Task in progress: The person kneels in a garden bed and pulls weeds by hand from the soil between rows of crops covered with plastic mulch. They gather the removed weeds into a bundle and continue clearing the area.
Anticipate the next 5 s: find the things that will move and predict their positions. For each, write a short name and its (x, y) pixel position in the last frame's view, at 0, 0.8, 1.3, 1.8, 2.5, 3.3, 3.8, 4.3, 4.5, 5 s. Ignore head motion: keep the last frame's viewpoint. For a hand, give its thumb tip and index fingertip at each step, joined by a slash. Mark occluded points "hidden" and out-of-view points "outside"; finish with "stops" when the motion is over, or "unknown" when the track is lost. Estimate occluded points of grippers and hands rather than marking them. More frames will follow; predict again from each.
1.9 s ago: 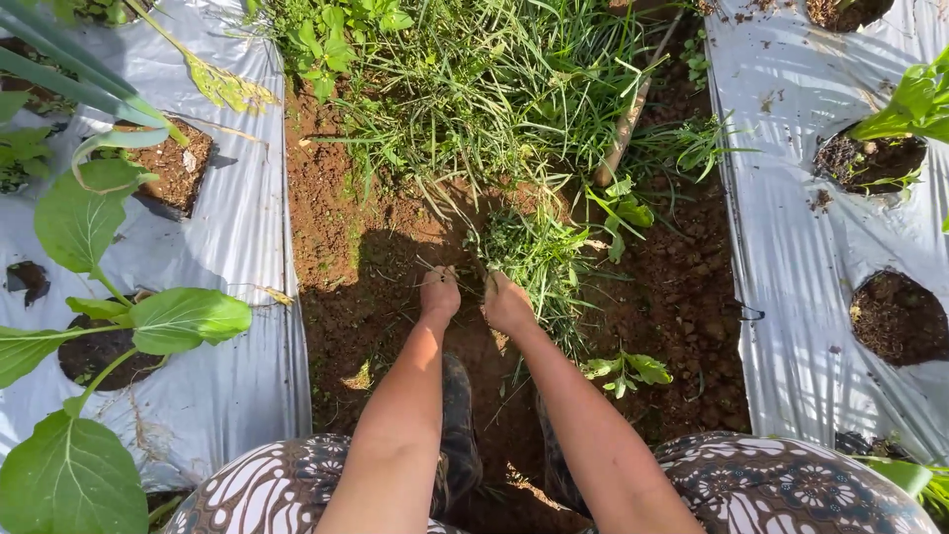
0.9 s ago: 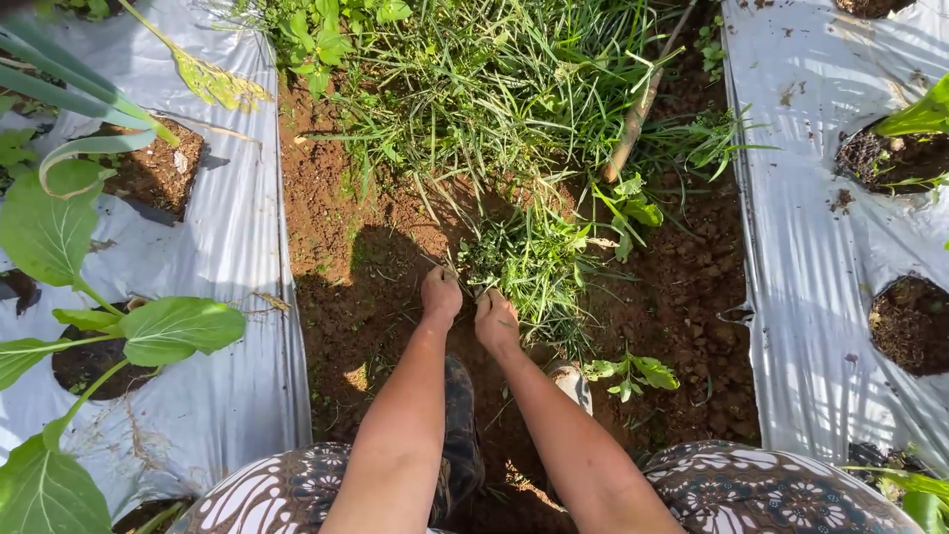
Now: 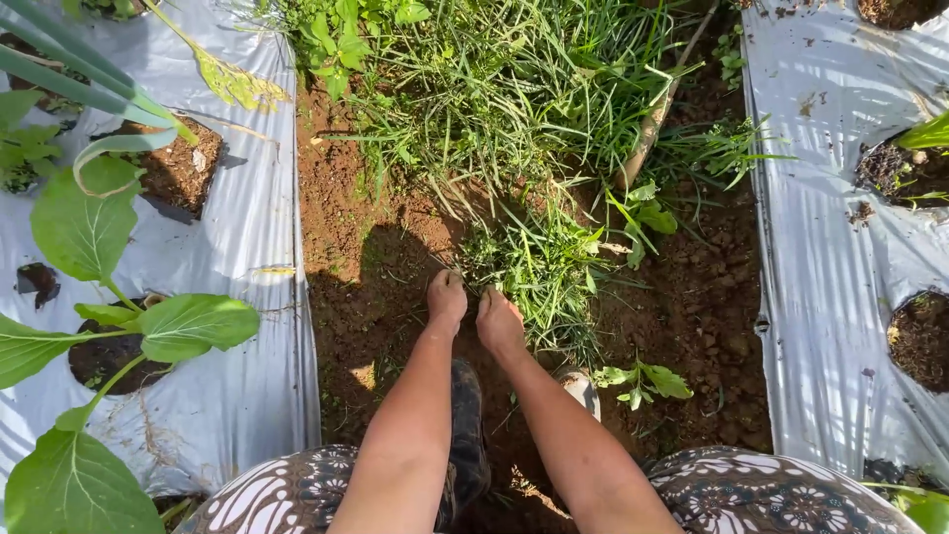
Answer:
bundle of green weeds: (544, 273) (544, 273) (535, 275) (563, 266) (558, 268) (602, 225) (518, 217) (524, 257) (574, 248) (528, 268)
left hand: (451, 273)/(462, 282) (428, 269)/(435, 270) (489, 279)/(482, 266) (561, 274)/(516, 259) (540, 291)/(538, 273) (516, 229)/(518, 226) (487, 243)/(484, 239) (500, 276)/(492, 266) (523, 273)/(516, 262) (513, 293)/(500, 285)
right hand: (484, 295)/(482, 291) (496, 293)/(497, 293) (534, 225)/(519, 200) (579, 245)/(555, 229) (540, 275)/(585, 267) (576, 240)/(608, 229) (513, 238)/(521, 192) (533, 281)/(545, 239) (561, 277)/(595, 252) (510, 293)/(541, 266)

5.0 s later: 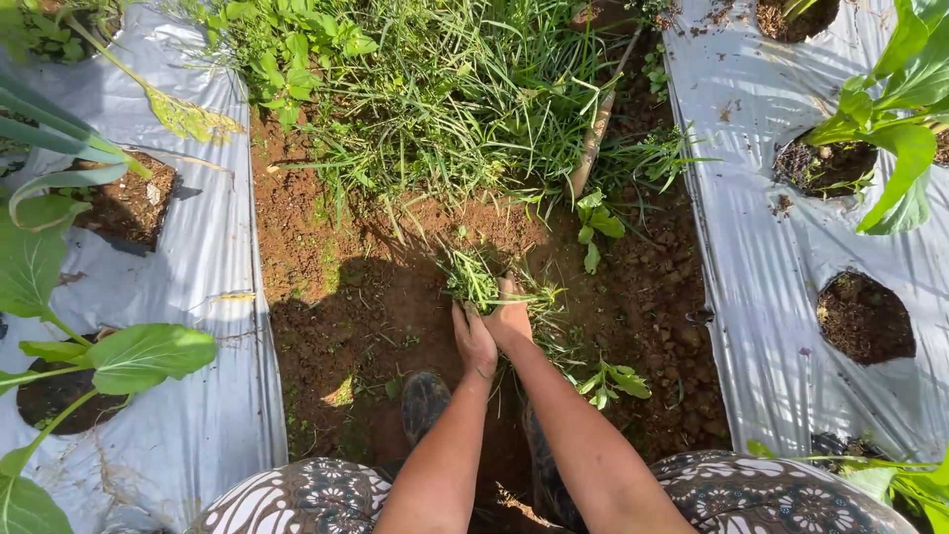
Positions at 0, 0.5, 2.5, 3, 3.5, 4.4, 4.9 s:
bundle of green weeds: (482, 285) (472, 283) (542, 73) (524, 44) outside hidden hidden
right hand: (468, 310)/(496, 281) (448, 316)/(481, 292) (514, 92)/(554, 66) (502, 67)/(545, 44) (481, 18)/(529, 18) unknown

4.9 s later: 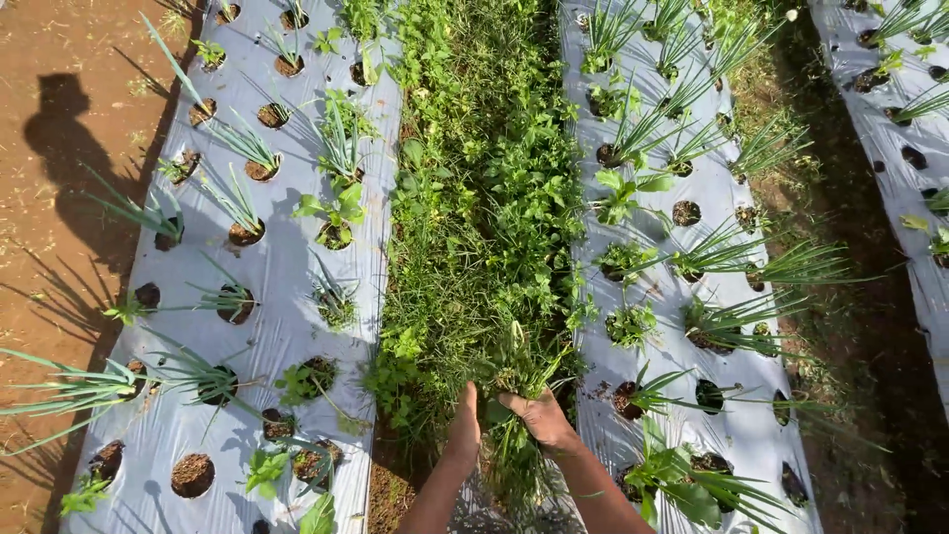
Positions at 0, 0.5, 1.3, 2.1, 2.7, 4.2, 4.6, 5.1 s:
bundle of green weeds: (517, 398) (536, 366) (554, 189) (496, 114) (516, 27) outside outside outside
left hand: (467, 384)/(470, 384) (515, 343)/(508, 354) (560, 150)/(522, 187) (502, 68)/(494, 100) outside outside outside outside
right hand: (533, 425)/(524, 397) (565, 367)/(522, 368) (566, 199)/(541, 195) (498, 154)/(512, 150) (514, 82)/(522, 109) outside outside outside

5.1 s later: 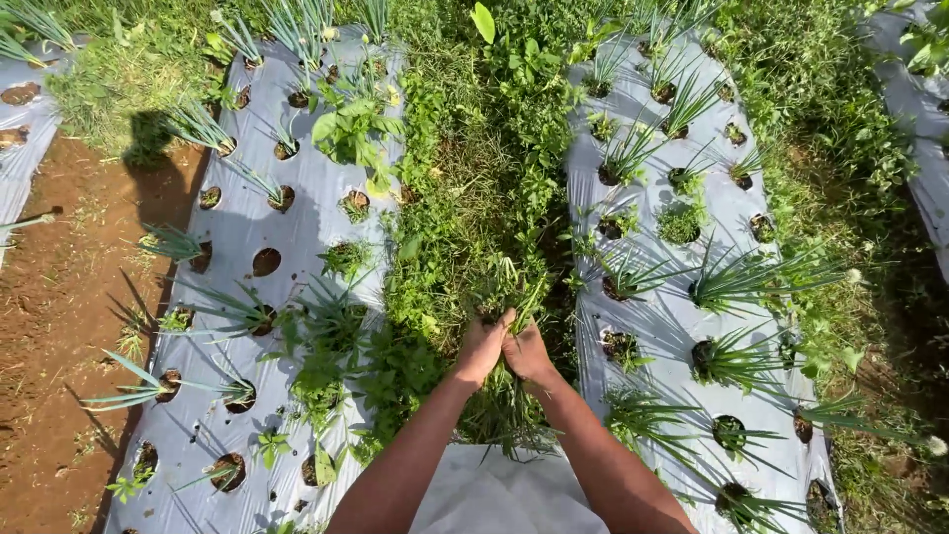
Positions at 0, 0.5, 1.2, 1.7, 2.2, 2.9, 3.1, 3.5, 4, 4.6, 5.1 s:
bundle of green weeds: (503, 314) (513, 242) (484, 123) (495, 75) (507, 17) outside outside outside outside outside outside
wooden-handled knife: hidden hidden hidden hidden (521, 6) outside (494, 2) outside outside outside outside
left hand: (517, 316)/(509, 335) (517, 222)/(488, 251) (499, 109)/(479, 143) (500, 45)/(489, 76) outside/(489, 34) outside/(471, 2) outside outside outside outside outside
right hand: (498, 339)/(498, 335) (509, 263)/(504, 260) (497, 126)/(484, 124) (498, 79)/(510, 88) (506, 3)/(512, 14) (499, 15)/(494, 13) (515, 17)/(496, 10) outside outside outside outside

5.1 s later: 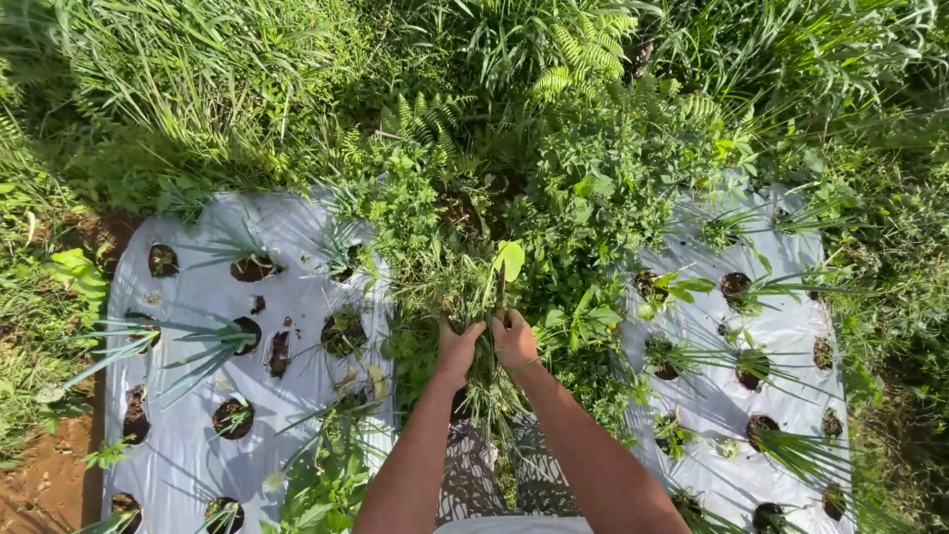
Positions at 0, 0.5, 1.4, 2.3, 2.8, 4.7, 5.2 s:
bundle of green weeds: (467, 304) (454, 275) (440, 279) (440, 279) (440, 279) hidden hidden
wooden-handled knife: (501, 300) (484, 269) (484, 252) (584, 335) (625, 429) outside outside
left hand: (485, 318)/(442, 319) (466, 285)/(439, 283) (466, 267)/(460, 269) (590, 368)/(570, 348) (621, 459)/(619, 452) outside outside
right hand: (495, 321)/(496, 326) (475, 284)/(482, 297) (479, 272)/(483, 281) (620, 356)/(609, 353) (663, 495)/(647, 500) unknown

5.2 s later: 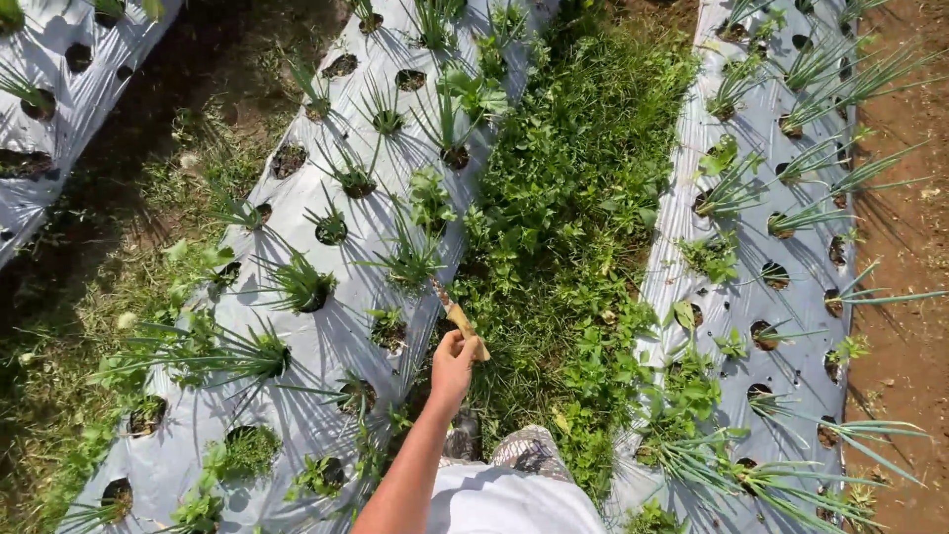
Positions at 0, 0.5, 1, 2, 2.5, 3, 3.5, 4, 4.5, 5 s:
wooden-handled knife: (458, 317) (510, 272) (638, 180) (698, 28) outside outside outside outside outside outside
left hand: (477, 337)/(474, 334) (525, 292)/(524, 290) (651, 204)/(645, 203) (694, 33)/(690, 38) outside outside outside outside outside outside

